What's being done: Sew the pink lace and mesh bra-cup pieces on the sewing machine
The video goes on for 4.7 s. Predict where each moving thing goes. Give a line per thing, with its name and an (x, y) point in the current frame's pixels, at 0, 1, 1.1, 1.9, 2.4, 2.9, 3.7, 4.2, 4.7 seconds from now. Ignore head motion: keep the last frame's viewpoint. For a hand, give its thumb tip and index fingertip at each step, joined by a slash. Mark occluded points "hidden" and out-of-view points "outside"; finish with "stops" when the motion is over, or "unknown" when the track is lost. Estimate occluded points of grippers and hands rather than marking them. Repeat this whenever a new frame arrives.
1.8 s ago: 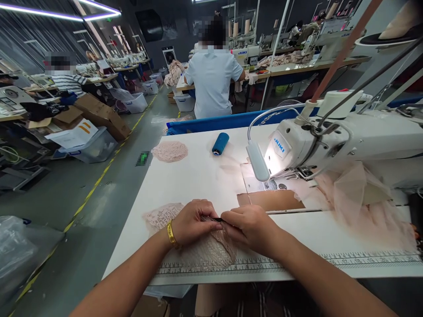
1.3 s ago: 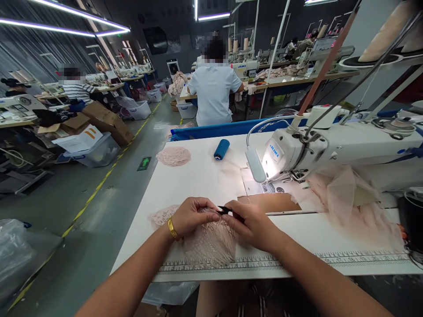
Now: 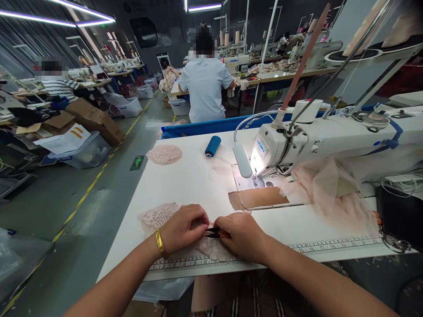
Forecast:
pink lace and mesh bra-cup piece: (213, 246) (227, 232) (227, 232) (227, 235) (227, 240) (225, 242) (231, 231) (231, 228) (254, 219)
orange-handled thread snips: (219, 233) (236, 220) (235, 220) (230, 222) (227, 226) (226, 228) (283, 219) (321, 212) (321, 212)
left hand: (207, 229)/(208, 228) (225, 216)/(228, 218) (225, 217)/(228, 219) (226, 222)/(224, 225) (226, 227)/(224, 231) (227, 231)/(223, 235) (223, 213)/(221, 217) (221, 208)/(222, 207) (252, 223)/(254, 227)
right hand: (223, 232)/(222, 232) (235, 222)/(235, 223) (235, 220)/(235, 222) (236, 221)/(233, 224) (235, 227)/(236, 234) (233, 230)/(233, 236) (279, 212)/(264, 198) (246, 222)/(242, 219) (258, 221)/(247, 203)

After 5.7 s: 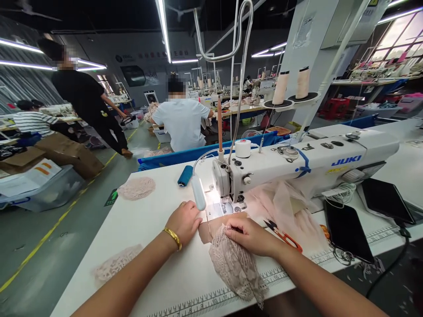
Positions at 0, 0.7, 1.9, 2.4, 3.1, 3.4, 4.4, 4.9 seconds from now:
pink lace and mesh bra-cup piece: (235, 262) (236, 258) (235, 258) (235, 259) (227, 255) (229, 255) (234, 240) (227, 233)
left hand: (199, 217)/(199, 219) (224, 236)/(221, 222) (227, 232)/(228, 229) (224, 229)/(225, 234) (221, 220)/(220, 223) (224, 224)/(228, 228) (226, 221)/(229, 216) (240, 285)/(252, 283)
right hand: (224, 231)/(238, 237) (226, 227)/(228, 232) (229, 227)/(231, 232) (228, 228)/(231, 232) (230, 218)/(231, 223) (229, 218)/(228, 220) (236, 213)/(229, 216) (238, 214)/(232, 217)

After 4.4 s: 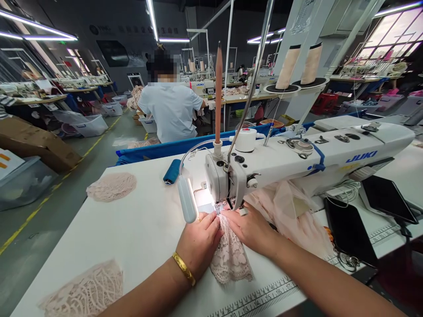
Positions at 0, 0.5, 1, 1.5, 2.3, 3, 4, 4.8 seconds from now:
pink lace and mesh bra-cup piece: (229, 250) (221, 241) (219, 243) (220, 218) (219, 218) (223, 216) (223, 220) (222, 232)
left hand: (220, 227)/(224, 220) outside outside/(234, 306) (209, 227)/(213, 226) (215, 217)/(218, 221) (215, 221)/(221, 224) (224, 224)/(220, 231) (222, 241)/(228, 248)
right hand: (232, 217)/(224, 220) (235, 218)/(227, 221) (235, 273)/(226, 243) (233, 219)/(228, 224) (231, 217)/(226, 221) (232, 214)/(227, 218) (233, 214)/(229, 221) (229, 252)/(243, 247)

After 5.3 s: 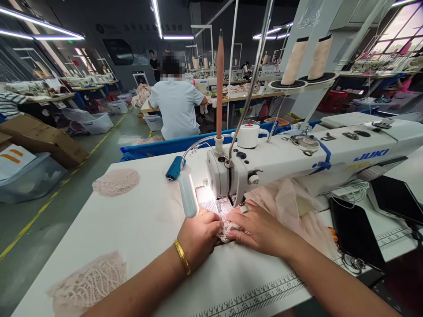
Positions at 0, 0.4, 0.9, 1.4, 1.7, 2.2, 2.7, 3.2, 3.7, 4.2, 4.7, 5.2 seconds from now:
pink lace and mesh bra-cup piece: (223, 221) (221, 214) (220, 212) (220, 216) (221, 216) (219, 211) (218, 206) (217, 204) (212, 204) (223, 231) (230, 235) (227, 231)
left hand: (219, 224)/(226, 227) (214, 216)/(221, 220) (217, 214)/(221, 219) (219, 229)/(223, 236) (216, 230)/(224, 237) (215, 223)/(223, 224) (214, 218)/(220, 219) (214, 217)/(219, 217) (218, 226)/(210, 225) (208, 230)/(206, 240) (220, 237)/(222, 240) (217, 231)/(222, 231)
right hand: (228, 234)/(233, 228) (227, 226)/(224, 217) (231, 211)/(225, 217) (231, 237)/(232, 239) (232, 236)/(232, 235) (231, 228)/(229, 226) (231, 223)/(230, 221) (231, 222)/(225, 211) (232, 222)/(223, 216) (242, 219)/(239, 226) (240, 226)/(243, 233) (239, 223)/(234, 228)

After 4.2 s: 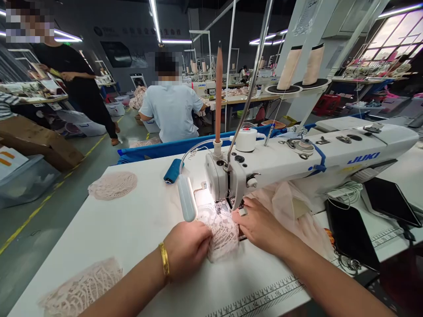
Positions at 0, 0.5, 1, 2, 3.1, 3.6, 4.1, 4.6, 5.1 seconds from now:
pink lace and mesh bra-cup piece: (222, 234) (229, 238) (226, 234) (220, 221) (212, 209) (197, 237) (210, 278) (224, 278) (222, 275)
left hand: (207, 233)/(205, 243) (219, 240)/(221, 243) (216, 234)/(220, 234) (213, 228)/(221, 230) (210, 217)/(214, 213) (221, 273)/(213, 279) (192, 230)/(192, 239) (209, 240)/(216, 239) (205, 235)/(215, 232)
right hand: (240, 222)/(238, 229) (239, 229)/(242, 236) (238, 226)/(233, 231) (237, 228)/(227, 231) (235, 220)/(220, 216) (225, 246)/(209, 247) (234, 253)/(238, 264) (223, 233)/(223, 241) (223, 234)/(227, 244)

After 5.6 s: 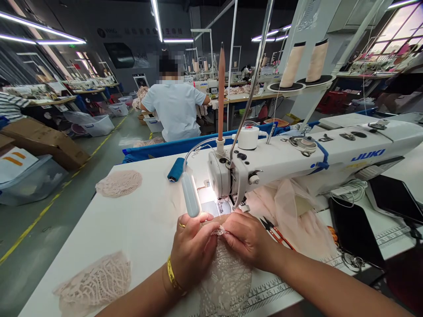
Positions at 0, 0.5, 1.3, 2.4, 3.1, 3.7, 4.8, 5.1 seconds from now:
pink lace and mesh bra-cup piece: (225, 269) (232, 281) (243, 262) (242, 244) (233, 216) (232, 217) (228, 220) (228, 220)
left hand: (208, 230)/(219, 227) (217, 250)/(227, 253) (222, 226)/(223, 233) (221, 219)/(223, 221) (220, 221)/(222, 220) (221, 219)/(222, 226) (219, 227)/(228, 229) (218, 225)/(226, 226)
right hand: (226, 232)/(228, 241) (238, 254)/(233, 256) (234, 222)/(236, 228) (231, 215)/(225, 217) (235, 208)/(234, 212) (235, 213)/(232, 222) (231, 229)/(233, 232) (231, 225)/(235, 230)

